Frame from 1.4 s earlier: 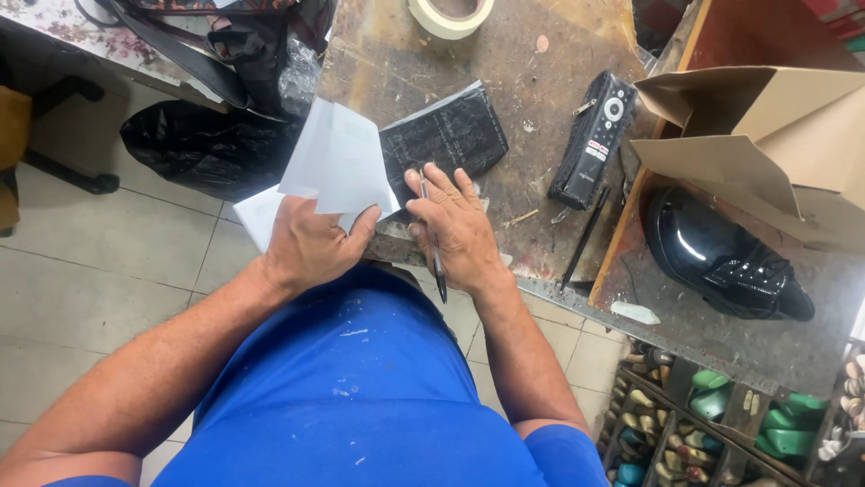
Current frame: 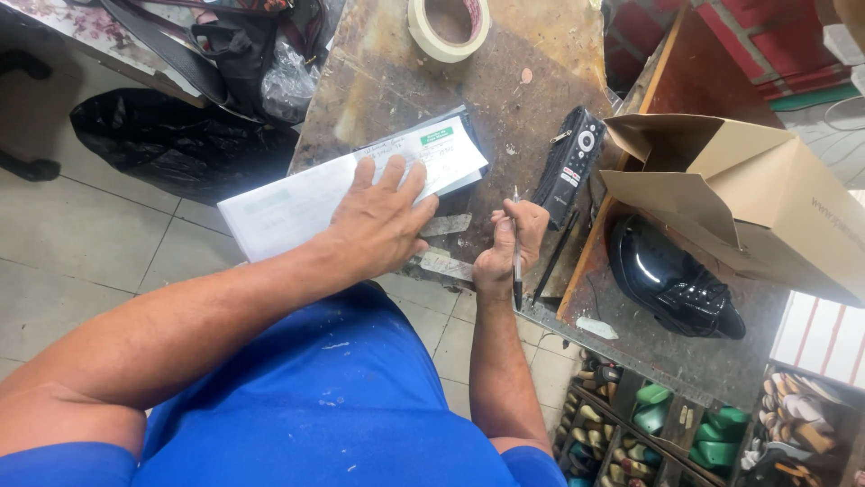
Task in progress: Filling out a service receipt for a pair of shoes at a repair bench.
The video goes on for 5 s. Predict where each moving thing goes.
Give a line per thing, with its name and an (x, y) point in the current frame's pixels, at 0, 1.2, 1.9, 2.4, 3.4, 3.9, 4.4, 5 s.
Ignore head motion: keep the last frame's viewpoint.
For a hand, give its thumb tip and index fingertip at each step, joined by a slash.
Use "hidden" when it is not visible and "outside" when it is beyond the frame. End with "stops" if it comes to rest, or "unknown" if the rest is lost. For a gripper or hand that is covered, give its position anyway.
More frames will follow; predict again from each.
receipt book: (354, 187) (341, 178) (342, 180) (342, 188) (338, 178) stops
clear ballpoint pen: (516, 250) (494, 175) (513, 177) (512, 178) (499, 177) (501, 174) (506, 177) (498, 173)
left hand: (423, 245)/(431, 201) (413, 238)/(419, 178) (418, 242)/(410, 199) (424, 247)/(422, 191) (414, 239)/(414, 176) (415, 242)/(420, 183) (427, 235)/(418, 182) (412, 242)/(414, 174)
right hand: (508, 219)/(508, 202) (445, 159)/(448, 160) (452, 160)/(461, 166) (456, 161)/(464, 167) (447, 157)/(455, 158) (455, 158)/(465, 162) stops

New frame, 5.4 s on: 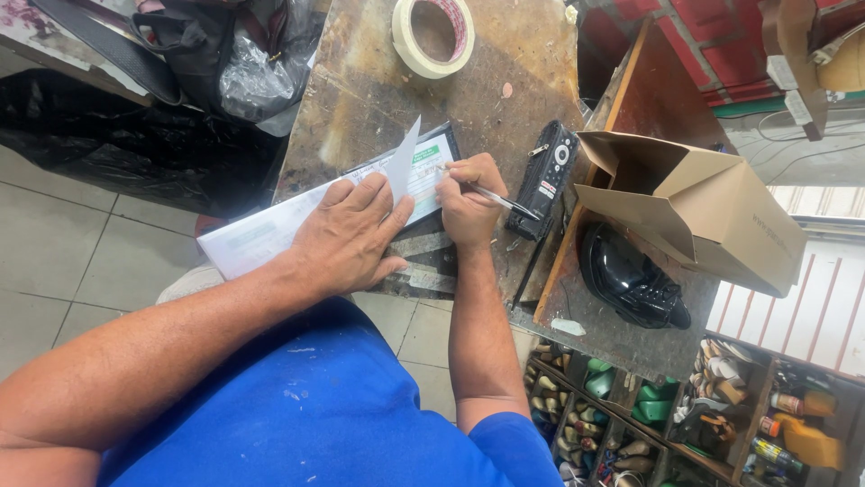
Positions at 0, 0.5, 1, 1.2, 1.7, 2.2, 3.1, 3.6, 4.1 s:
receipt book: (331, 202) (336, 202) (356, 214) (353, 212) (345, 211) stops
clear ballpoint pen: (491, 196) (502, 196) (381, 297) (431, 285) (423, 200) (419, 203) (424, 203) stops
left hand: (408, 266)/(409, 198) (407, 266)/(409, 196) (317, 372)/(351, 328) (382, 237)/(382, 218) (379, 288)/(373, 222) stops
right hand: (446, 175)/(456, 181) (457, 167)/(466, 173) (354, 291)/(348, 266) (409, 265)/(393, 258) (375, 188)/(376, 192) (377, 190)/(373, 191) (381, 189)/(379, 191) (384, 188)/(383, 189) (386, 186)/(387, 190)

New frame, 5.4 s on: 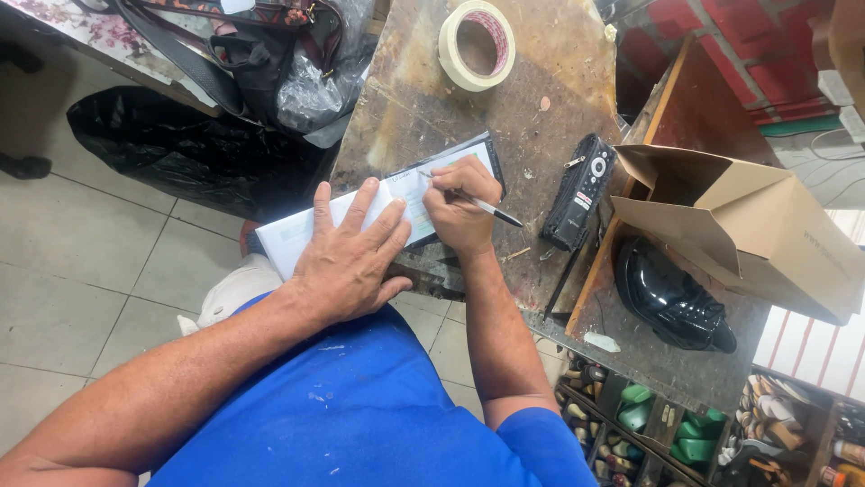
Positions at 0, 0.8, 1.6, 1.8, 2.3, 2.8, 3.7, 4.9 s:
clear ballpoint pen: (473, 200) (477, 198) (454, 214) (452, 215) (454, 214) (457, 214) (461, 213) (468, 208)
right hand: (434, 181)/(434, 185) (440, 179)/(439, 180) (412, 195)/(411, 197) (410, 194)/(410, 198) (409, 191)/(415, 194) (419, 194)/(419, 194) (424, 194)/(423, 195) (430, 189)/(431, 192)

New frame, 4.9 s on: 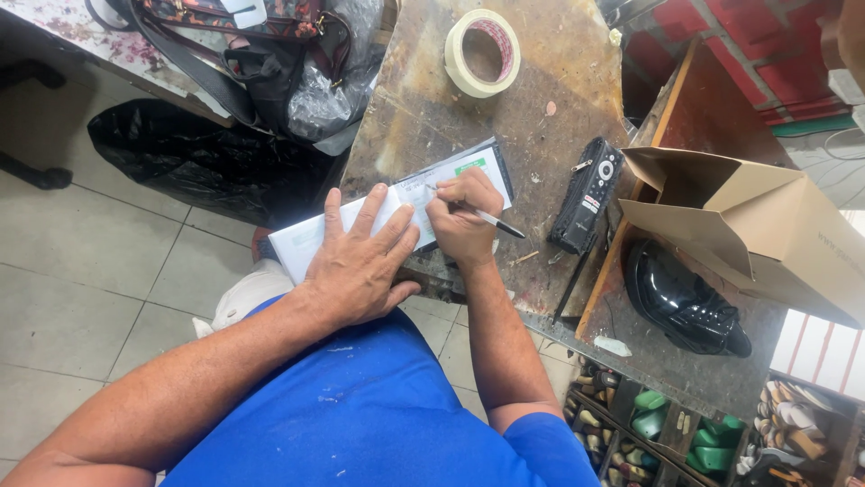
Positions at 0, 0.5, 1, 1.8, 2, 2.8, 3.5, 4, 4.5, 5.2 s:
receipt book: (392, 210) (392, 209) (392, 208) (407, 206) (407, 206) (411, 222) (403, 219) (415, 213) (405, 211) (395, 206)
clear ballpoint pen: (477, 212) (476, 212) (478, 213) (522, 240) (520, 253) (520, 283) (506, 278) (492, 275) (518, 235) (517, 211)
left hand: (416, 289)/(412, 232) (416, 289)/(412, 231) (416, 288)/(412, 231) (464, 252)/(466, 225) (469, 252)/(465, 261) (358, 277)/(321, 240) (368, 228)/(363, 180) (413, 230)/(388, 185) (344, 246)/(319, 195) (410, 257)/(409, 233)
right hand: (439, 194)/(440, 197) (442, 192)/(443, 194) (446, 193)/(446, 196) (460, 228)/(486, 231) (460, 248)/(486, 249) (502, 276)/(503, 266) (500, 252)/(494, 240) (465, 249)/(480, 232) (493, 215)/(528, 206) (524, 152)/(517, 122)

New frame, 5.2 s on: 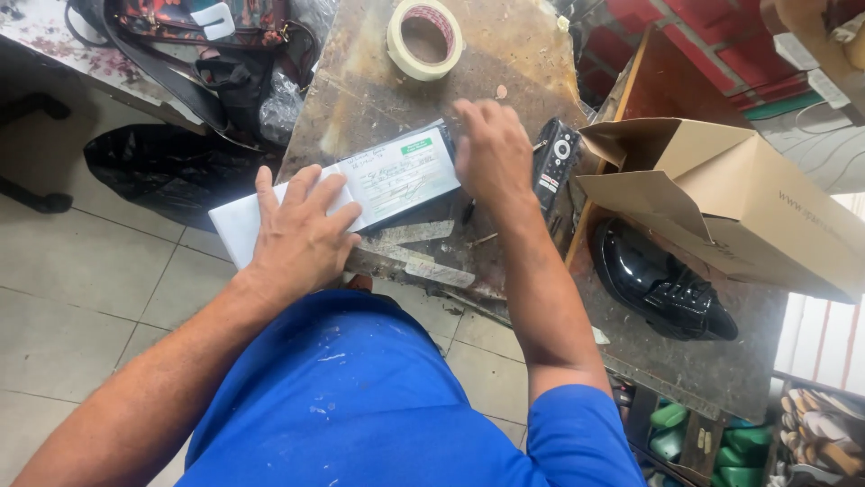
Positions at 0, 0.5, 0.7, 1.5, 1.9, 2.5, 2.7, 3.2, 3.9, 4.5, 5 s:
receipt book: (341, 192) (343, 195) (343, 195) (343, 195) (343, 195) (343, 195) (346, 196) (356, 160) stops
clear ballpoint pen: (472, 200) (481, 182) stops
roll of masking tape: (424, 38) (416, 111) (402, 281) (408, 252) (423, 257) (445, 278) (443, 281) (438, 270) (418, 225) (419, 226) (415, 231)
thin black pen: (538, 267) (538, 267) (538, 267) (511, 327) (478, 311) (491, 319) (491, 324) (499, 311) (452, 275) (454, 304) (510, 346)
left hand: (354, 240)/(350, 215) (359, 243)/(340, 166) (354, 279)/(398, 267) (384, 274)/(394, 248) (403, 274)/(414, 249) (372, 234)/(366, 203) (378, 231)/(362, 178) (377, 245)/(407, 184) (407, 256)/(414, 223) (411, 251)/(418, 233) (415, 260)/(415, 236)
right hand: (467, 137)/(457, 106) (424, 163)/(414, 137) (431, 311)/(415, 288) (521, 326)/(530, 305) (451, 285)/(480, 268) (462, 289)/(479, 301) (460, 300)/(479, 306) (460, 281)/(476, 278) (425, 239)/(456, 231) (447, 241)/(452, 242) (499, 274)/(487, 251)

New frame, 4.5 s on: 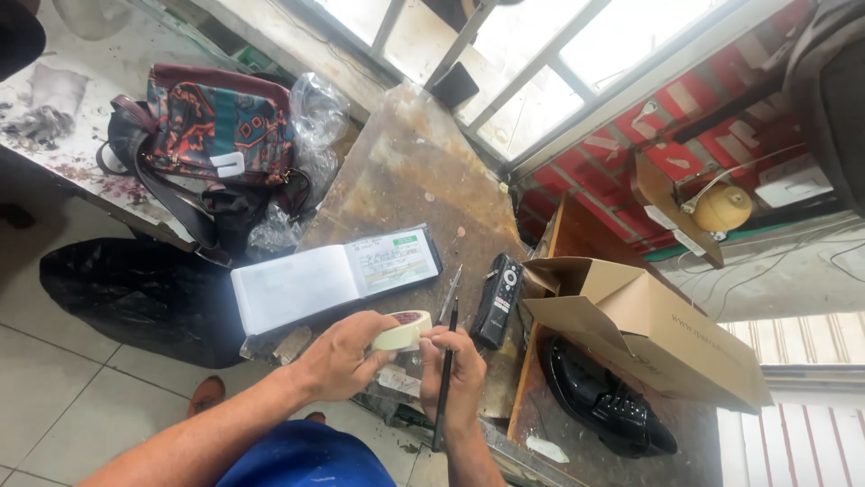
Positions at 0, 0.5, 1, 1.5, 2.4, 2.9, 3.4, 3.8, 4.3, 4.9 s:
clear ballpoint pen: (450, 294) (450, 294) (450, 294) (450, 294) (466, 331) (476, 325) (429, 283) (432, 276) (415, 275) (409, 280)
roll of masking tape: (400, 330) (397, 334) (397, 336) (384, 211) (364, 195) stops
thin black pen: (445, 379) (495, 398) (484, 368) (460, 316) (397, 258) stops
left hand: (393, 352)/(399, 336) (396, 360)/(397, 339) (397, 370)/(388, 345) (392, 244)/(385, 232) (351, 314)/(348, 285) (347, 310)/(350, 287) (355, 318)/(351, 288) stops
right hand: (426, 341)/(431, 342) (472, 368)/(461, 348) (470, 370)/(480, 348) (445, 326)/(451, 313) (431, 343)/(482, 303) (447, 318)/(460, 306) (386, 269)/(389, 268) (389, 261)/(391, 258) (378, 261)/(382, 258) (373, 261)/(375, 262)

